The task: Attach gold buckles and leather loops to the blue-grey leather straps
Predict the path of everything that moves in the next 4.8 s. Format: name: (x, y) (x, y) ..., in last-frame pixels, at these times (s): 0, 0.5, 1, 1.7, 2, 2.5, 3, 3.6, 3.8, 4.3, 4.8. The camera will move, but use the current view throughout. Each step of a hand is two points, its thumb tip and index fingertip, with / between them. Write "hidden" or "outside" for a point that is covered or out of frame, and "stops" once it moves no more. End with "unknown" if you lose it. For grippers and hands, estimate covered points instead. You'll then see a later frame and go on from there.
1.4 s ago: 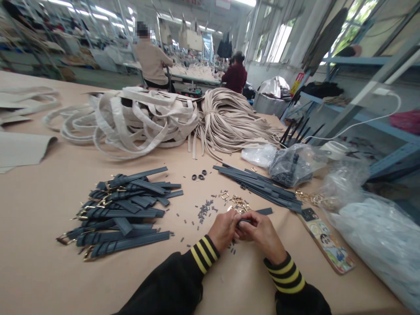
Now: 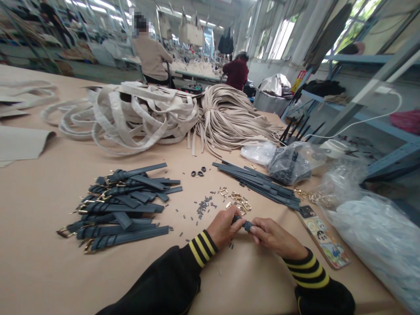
blue-grey leather strap with gold buckle: (247, 225) (248, 225) (246, 228) (241, 226) (191, 192) (141, 172) stops
blue-grey leather strap: hidden hidden hidden hidden hidden (241, 179) (238, 198) (234, 207) (235, 206) (227, 207) (230, 209)
left hand: (244, 220)/(242, 220) (245, 226)/(245, 224) (244, 227)/(244, 229) (244, 219)/(243, 222) (177, 181)/(176, 185) (123, 167)/(121, 165) (221, 189)/(222, 196) (221, 195)/(221, 201) (221, 195)/(220, 201) (227, 199)/(224, 204) (229, 209)/(231, 212)
right hand: (250, 227)/(256, 241) (252, 226)/(258, 240) (249, 230)/(256, 243) (241, 228)/(240, 237) (249, 183)/(248, 183) (250, 182)/(250, 179) (250, 206)/(251, 203) (233, 209)/(230, 204) (233, 209)/(229, 204) (229, 211)/(230, 213) (230, 210)/(230, 213)

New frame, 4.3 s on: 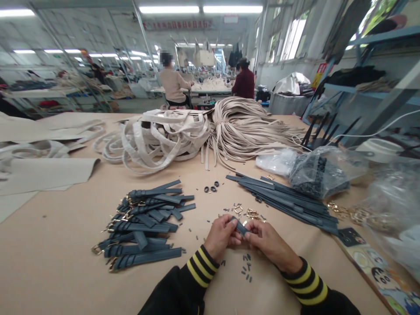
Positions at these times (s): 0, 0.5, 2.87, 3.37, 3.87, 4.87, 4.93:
blue-grey leather strap: (242, 229) (246, 232) (248, 226) (253, 235) (248, 229) (270, 209) (269, 209)
left hand: (241, 220)/(239, 225) (245, 232)/(248, 234) (247, 225)/(241, 221) (249, 234)/(248, 228) (248, 228)/(248, 225) (235, 203)/(236, 207) (239, 207)/(239, 209)

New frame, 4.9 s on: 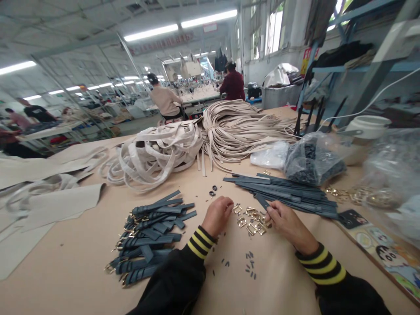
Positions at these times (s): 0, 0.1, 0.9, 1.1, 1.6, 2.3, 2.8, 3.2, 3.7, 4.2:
blue-grey leather strap: (264, 204) (264, 204) (252, 220) (251, 225) (250, 228) (241, 224) (241, 221) (240, 222) (241, 222) (243, 223)
gold buckle: (237, 209) (238, 210) (245, 217) (245, 219) (243, 223) (247, 229) (248, 227) (249, 228) stops
left hand: (231, 204)/(233, 207) (235, 207)/(236, 209) (244, 216)/(245, 227) (242, 216)/(242, 224) (241, 217)/(239, 225) (251, 226)/(249, 239) (249, 225)/(248, 229) (249, 226)/(248, 232) (247, 222)/(248, 229) (251, 226)/(249, 231)
right hand: (268, 206)/(267, 211) (267, 207)/(266, 212) (256, 222)/(250, 226) (253, 225)/(246, 227) (254, 230)/(250, 234) (251, 229)/(247, 229) (252, 230)/(249, 228) (251, 230)/(247, 226) (251, 230)/(252, 233) (254, 229)/(255, 232)

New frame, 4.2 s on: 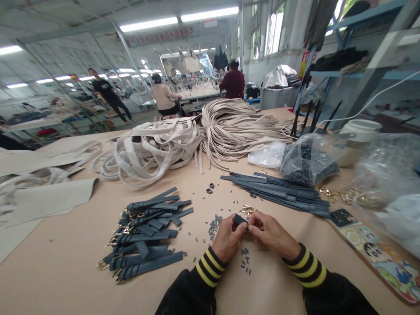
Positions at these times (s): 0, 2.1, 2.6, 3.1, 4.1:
blue-grey leather strap: (240, 220) (237, 221) (241, 223) (249, 242) (250, 233)
left hand: (248, 223)/(246, 228) (247, 224)/(247, 220) (242, 218)/(244, 223) (244, 238)/(253, 238) (252, 228)/(249, 231)

